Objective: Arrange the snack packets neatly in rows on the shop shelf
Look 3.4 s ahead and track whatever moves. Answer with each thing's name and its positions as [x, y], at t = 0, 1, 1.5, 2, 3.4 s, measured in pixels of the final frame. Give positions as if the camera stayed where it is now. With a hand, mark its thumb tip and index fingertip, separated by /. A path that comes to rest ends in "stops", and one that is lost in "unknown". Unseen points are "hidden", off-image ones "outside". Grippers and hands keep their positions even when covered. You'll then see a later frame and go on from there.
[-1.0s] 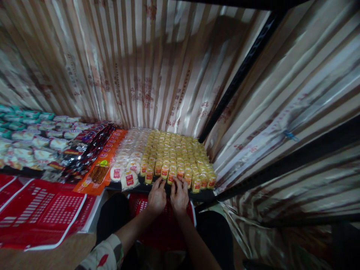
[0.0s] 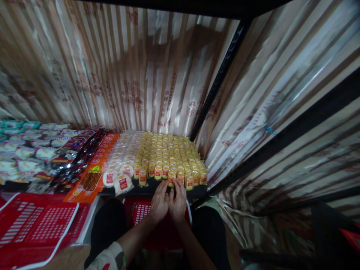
small yellow cake packet: [172, 178] [173, 177] [173, 178] [165, 171] [162, 177]
left hand: [165, 195]/[169, 182] [169, 194]/[173, 182] [170, 194]/[176, 182] [157, 183]/[161, 174] [160, 183]/[157, 173]
right hand: [174, 190]/[172, 180] [177, 192]/[174, 180] [180, 176]/[186, 166] [174, 175]/[181, 167] [174, 175]/[181, 167]

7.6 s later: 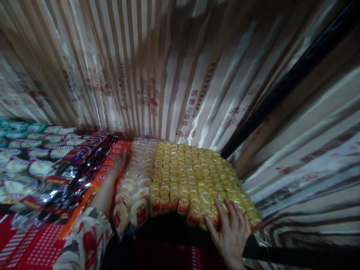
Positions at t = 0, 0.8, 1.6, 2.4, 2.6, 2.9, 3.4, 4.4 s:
small yellow cake packet: [193, 215] [195, 214] [190, 207] [190, 205] [191, 205] [191, 207] stops
left hand: [126, 151]/[130, 151] [200, 249]/[213, 233] [207, 250]/[214, 229] [219, 253]/[222, 230] [220, 254]/[225, 231] [218, 251]/[225, 231] [216, 249]/[222, 231] [217, 250]/[223, 233]
right hand: [206, 215]/[216, 202] [210, 218]/[219, 203] [239, 235]/[250, 220] [190, 181]/[194, 170] [187, 174]/[191, 164] [184, 173]/[188, 163] [176, 170]/[178, 159] [175, 175]/[178, 162]

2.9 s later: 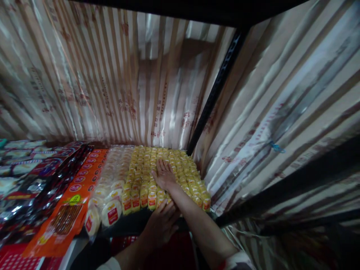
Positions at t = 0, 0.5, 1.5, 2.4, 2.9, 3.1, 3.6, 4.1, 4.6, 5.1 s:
left hand: [178, 227]/[183, 210] [177, 226]/[182, 211] [177, 227]/[182, 213] [177, 227]/[182, 215] [177, 226]/[182, 214] [178, 226]/[181, 216] [177, 226]/[180, 219] [178, 226]/[184, 211] [178, 228]/[183, 212] [176, 226]/[184, 214]
right hand: [153, 169]/[158, 161] [146, 168]/[150, 159] [146, 172]/[150, 161] unknown

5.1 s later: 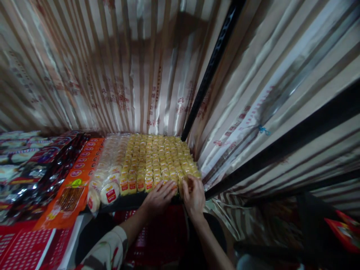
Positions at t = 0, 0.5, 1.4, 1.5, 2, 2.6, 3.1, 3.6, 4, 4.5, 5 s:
small yellow cake packet: [157, 181] [156, 181] [156, 188] stops
small yellow cake packet: [191, 181] [190, 184] [188, 189] [188, 188] [188, 184] stops
left hand: [170, 200]/[177, 190] [168, 200]/[177, 191] [148, 224]/[157, 212] [146, 225]/[156, 213] [142, 229]/[154, 217] [139, 234]/[155, 220] [141, 237]/[154, 223] [142, 236]/[151, 226] [138, 233]/[147, 223] [136, 234]/[148, 225] [137, 238]/[151, 225]
right hand: [185, 180]/[186, 175] [182, 194]/[186, 188] [184, 194]/[191, 188] [182, 194]/[189, 187] [179, 192]/[185, 185] [181, 192]/[184, 190] [180, 192]/[184, 190] [179, 190]/[185, 187] [179, 190]/[186, 185] [179, 190]/[185, 185] [179, 190]/[182, 192]

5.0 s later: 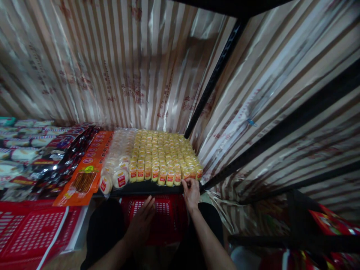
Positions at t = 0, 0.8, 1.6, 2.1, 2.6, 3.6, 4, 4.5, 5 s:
left hand: [146, 218]/[159, 208] [159, 211]/[168, 203] [151, 198]/[155, 185] [152, 191]/[156, 180] [152, 190]/[155, 178] [151, 189]/[155, 177] unknown
right hand: [184, 179]/[186, 182] [188, 180]/[186, 182] [140, 151]/[142, 144] [133, 150]/[136, 144] [132, 154]/[135, 146] [161, 188]/[159, 182] [164, 183]/[159, 180] [166, 182]/[160, 178] [175, 185]/[167, 180]

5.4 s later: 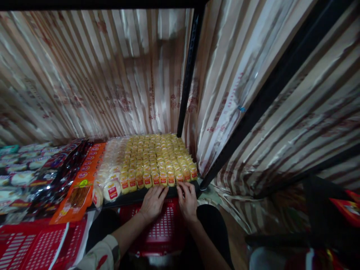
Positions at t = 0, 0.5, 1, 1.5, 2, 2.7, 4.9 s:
small yellow cake packet: [187, 175] [187, 175] [187, 175] [187, 175] [186, 172] [185, 172] [206, 178]
left hand: [163, 197]/[168, 189] [164, 191]/[170, 181] [171, 194]/[177, 186] [177, 192]/[181, 182] stops
right hand: [180, 188]/[178, 183] [178, 182]/[175, 179] [180, 182]/[176, 179] [188, 187]/[186, 178] [184, 185]/[186, 173] [184, 183]/[190, 172] unknown

